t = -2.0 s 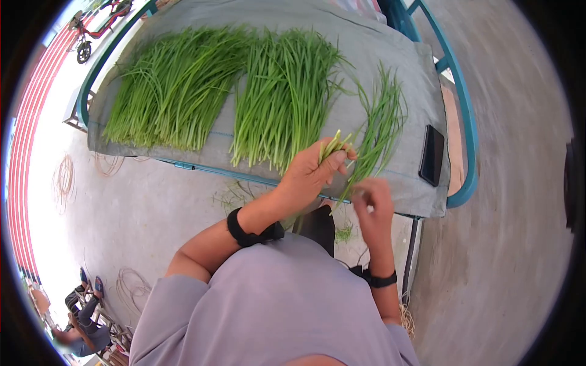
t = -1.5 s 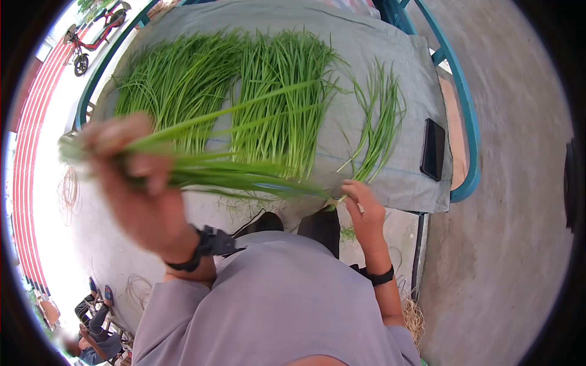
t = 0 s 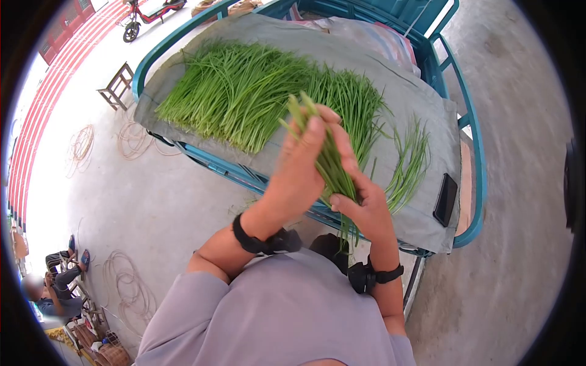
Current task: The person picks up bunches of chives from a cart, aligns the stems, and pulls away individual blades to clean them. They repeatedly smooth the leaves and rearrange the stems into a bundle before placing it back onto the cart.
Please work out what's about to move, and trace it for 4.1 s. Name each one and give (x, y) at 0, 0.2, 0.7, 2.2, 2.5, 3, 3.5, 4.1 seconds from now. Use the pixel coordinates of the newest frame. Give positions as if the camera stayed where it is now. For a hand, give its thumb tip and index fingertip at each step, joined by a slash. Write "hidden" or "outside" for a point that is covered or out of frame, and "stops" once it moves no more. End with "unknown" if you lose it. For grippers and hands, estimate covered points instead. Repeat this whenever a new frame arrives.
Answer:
bunch of green chives: (331, 167) (322, 169) (300, 187) (392, 174) (394, 173) (392, 180) (396, 183) (372, 165)
left hand: (315, 119)/(334, 118) (289, 107)/(307, 105) (221, 108)/(239, 120) (410, 160)/(413, 160) (406, 164)/(411, 165) (404, 171)/(409, 176) (405, 177)/(410, 188) (373, 131)/(385, 138)
right hand: (330, 204)/(337, 173) (329, 217)/(327, 206) (386, 236)/(385, 237) (430, 156)/(432, 148) (421, 143)/(418, 136) (421, 143)/(414, 136) (419, 151)/(415, 136) (367, 209)/(365, 180)

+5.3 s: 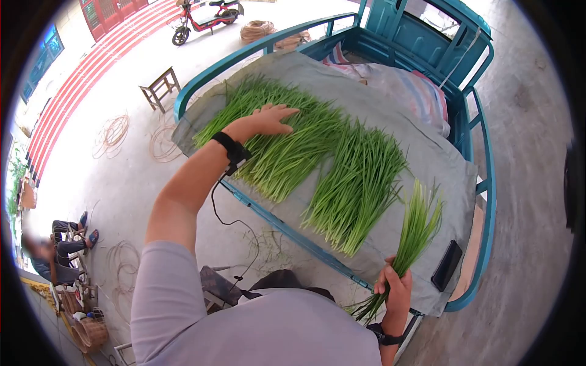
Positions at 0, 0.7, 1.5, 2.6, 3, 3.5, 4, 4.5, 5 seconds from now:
bunch of green chives: (405, 254) (345, 243) (329, 275) (386, 268) (390, 271) (385, 272) (388, 274) (399, 277) (386, 264)
small clump of loose chives: (450, 244) (450, 244) (426, 250) (426, 257) hidden hidden hidden hidden hidden
left hand: (291, 132)/(295, 111) (340, 198)/(346, 222) (337, 243)/(339, 245) (400, 251)/(408, 257) (402, 253)/(410, 254) (396, 253)/(401, 256) (400, 259)/(404, 260) (415, 261)/(416, 270) (404, 253)/(407, 263)
right hand: (390, 267)/(388, 260) (350, 282)/(346, 279) (395, 281)/(399, 273) (406, 282)/(412, 274) (417, 249)/(420, 238) (396, 254)/(407, 244) (402, 249)/(407, 244) (438, 253)/(433, 250) (423, 237)/(415, 241)

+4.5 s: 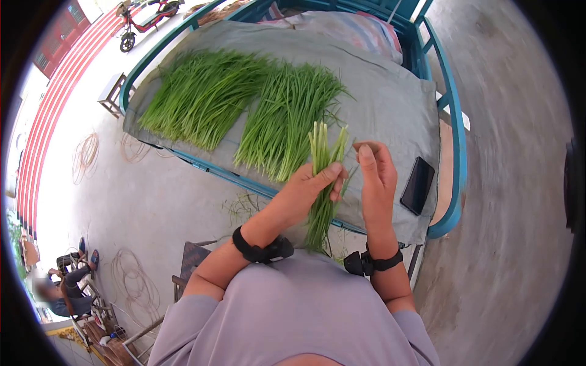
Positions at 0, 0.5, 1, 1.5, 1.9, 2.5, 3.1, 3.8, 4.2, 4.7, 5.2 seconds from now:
bunch of green chives: (323, 188) (301, 173) (293, 172) (288, 176) (291, 187) (317, 186) (318, 179) (306, 182) (294, 163) (283, 171) (293, 178)
left hand: (337, 164)/(346, 177) (318, 157)/(329, 169) (315, 160)/(326, 165) (313, 162)/(312, 174) (296, 164)/(320, 194) (265, 144)/(291, 181) (261, 140)/(287, 171) (213, 145)/(238, 147) (162, 78)/(227, 64) (274, 175)/(282, 191) (295, 162)/(301, 190)
right hand: (364, 150)/(360, 150) (334, 134)/(329, 141) (301, 137)/(306, 132) (307, 143)/(336, 132) (335, 137)/(319, 149) (407, 145)/(396, 142) (412, 148)/(401, 143) (401, 133)/(385, 134) (376, 106)/(356, 112) (387, 123)/(369, 122) (347, 151)/(329, 157)

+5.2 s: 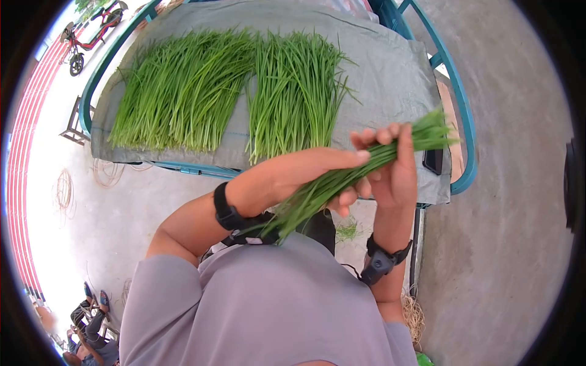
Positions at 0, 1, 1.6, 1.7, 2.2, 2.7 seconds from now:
bunch of green chives: (357, 167) (340, 161) (373, 166) (379, 167) (393, 171) (396, 163)
left hand: (361, 149)/(372, 180) (294, 186)/(300, 170) (334, 196)/(336, 181) (340, 199)/(344, 183) (366, 212)/(367, 207) (376, 198)/(367, 190)
right hand: (411, 129)/(393, 137) (426, 128)/(413, 135) (433, 126)/(422, 135) (437, 127)/(428, 135) (435, 125)/(427, 134) (431, 138)/(422, 142)

